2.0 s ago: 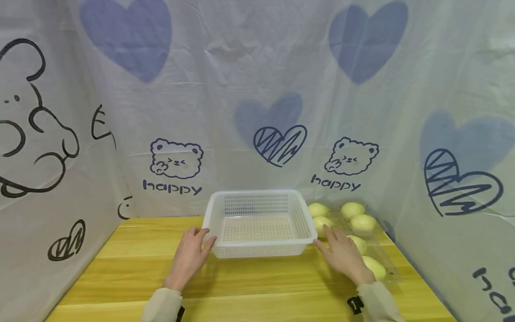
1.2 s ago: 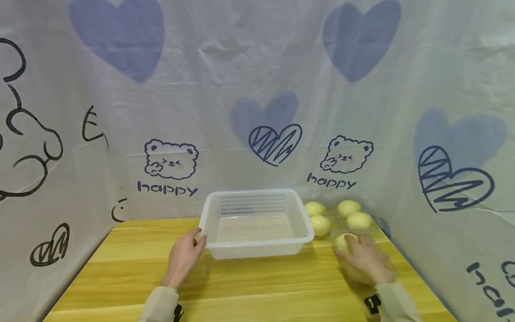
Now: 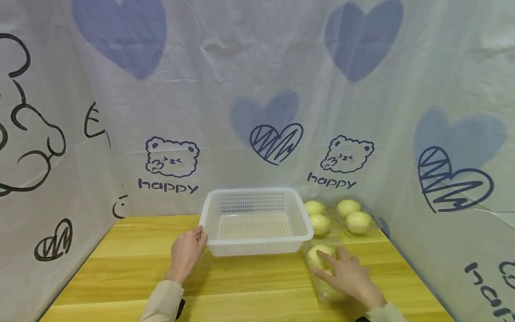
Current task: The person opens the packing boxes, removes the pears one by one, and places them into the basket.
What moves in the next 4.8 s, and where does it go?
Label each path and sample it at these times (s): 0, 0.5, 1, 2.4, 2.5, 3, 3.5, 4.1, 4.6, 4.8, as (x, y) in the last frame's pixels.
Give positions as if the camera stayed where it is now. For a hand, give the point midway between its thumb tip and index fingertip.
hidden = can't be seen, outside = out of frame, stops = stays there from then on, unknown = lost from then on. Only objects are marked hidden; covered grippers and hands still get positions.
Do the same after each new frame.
clear plastic clamshell box: (328, 272) (316, 281) (297, 283) (263, 288) stops
yellow pear: (328, 284) (318, 295) (297, 297) (259, 302) stops
yellow pear: (320, 257) (308, 266) (291, 268) (258, 270) stops
left hand: (205, 226) (205, 225) (204, 226) (204, 226) (205, 227) (225, 259) (237, 289) (238, 293) stops
right hand: (312, 255) (298, 266) (283, 273) (243, 293) (243, 293) (241, 291) stops

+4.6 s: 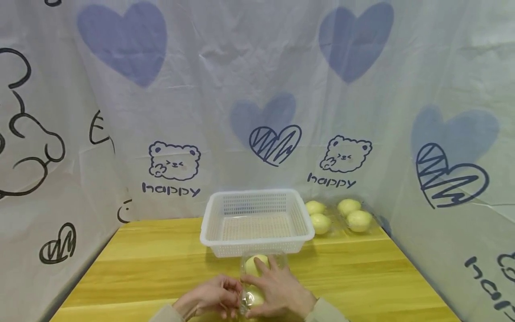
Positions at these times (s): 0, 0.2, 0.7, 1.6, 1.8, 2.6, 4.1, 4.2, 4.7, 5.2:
left hand: (240, 295) (240, 294) (241, 284) (241, 254) stops
right hand: (240, 288) (239, 288) (241, 279) (242, 276) (243, 276) (243, 275) (242, 275) (243, 275) (247, 272) (262, 264)

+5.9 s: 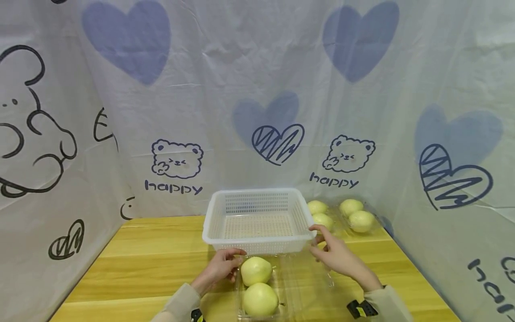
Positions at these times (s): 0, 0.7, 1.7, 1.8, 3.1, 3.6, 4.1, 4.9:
yellow pear: (261, 300) (261, 300) (261, 293) (261, 293) (263, 286) (258, 271) (247, 258) (232, 234)
left hand: (245, 251) (238, 251) (263, 276) (266, 280) (270, 281) (265, 262) (249, 239) (237, 223)
right hand: (303, 235) (314, 252) (297, 230) (295, 231) (290, 235) stops

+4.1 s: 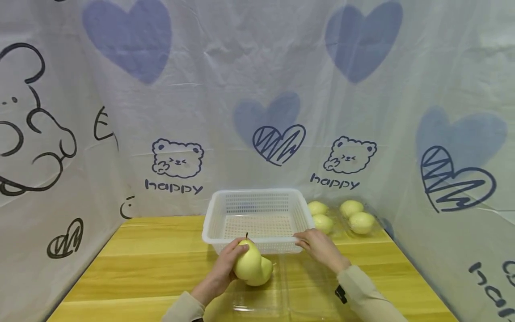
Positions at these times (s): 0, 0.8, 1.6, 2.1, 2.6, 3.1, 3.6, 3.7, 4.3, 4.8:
yellow pear: (247, 259) (232, 235) (227, 226) (225, 222) (231, 222) (233, 229) (231, 231) (230, 232) (227, 236) (227, 236)
left hand: (250, 240) (238, 224) (227, 210) (233, 213) (240, 220) (241, 229) (238, 231) (236, 231) (231, 226) (216, 220)

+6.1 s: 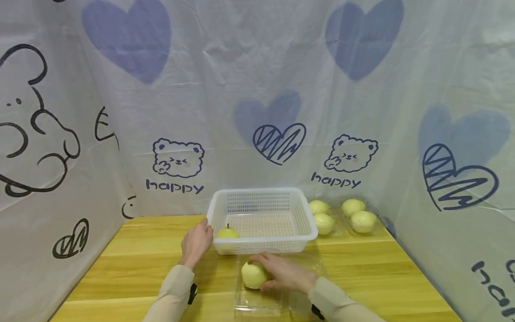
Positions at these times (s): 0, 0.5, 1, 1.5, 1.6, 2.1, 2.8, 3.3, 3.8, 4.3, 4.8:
yellow pear: (255, 275) (255, 276) (255, 276) (253, 275) (253, 275) (254, 275) (259, 262) (257, 243) (254, 224) (252, 225) (253, 231)
right hand: (253, 268) (253, 270) (249, 271) (247, 269) (246, 269) (247, 274) (253, 260) (250, 239) (247, 223) (244, 221) (244, 227)

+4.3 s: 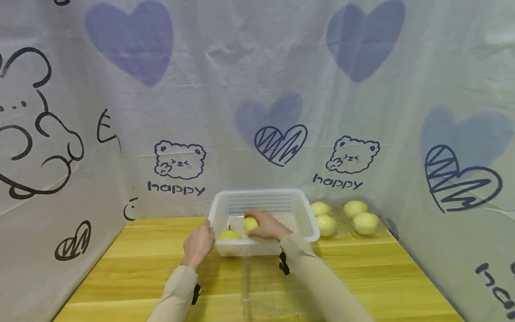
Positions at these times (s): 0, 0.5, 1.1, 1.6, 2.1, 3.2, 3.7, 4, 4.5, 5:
clear plastic clamshell box: (291, 289) (291, 289) (291, 289) (291, 289) (291, 289) (291, 289) (291, 289) (291, 289) (287, 288) (263, 292)
left hand: (211, 221) (212, 222) (212, 222) (212, 222) (212, 222) (213, 226) (227, 235) (244, 249) (243, 274) (220, 279)
right hand: (245, 223) (246, 228) (245, 230) (244, 227) (247, 224) (280, 233) (298, 234) stops

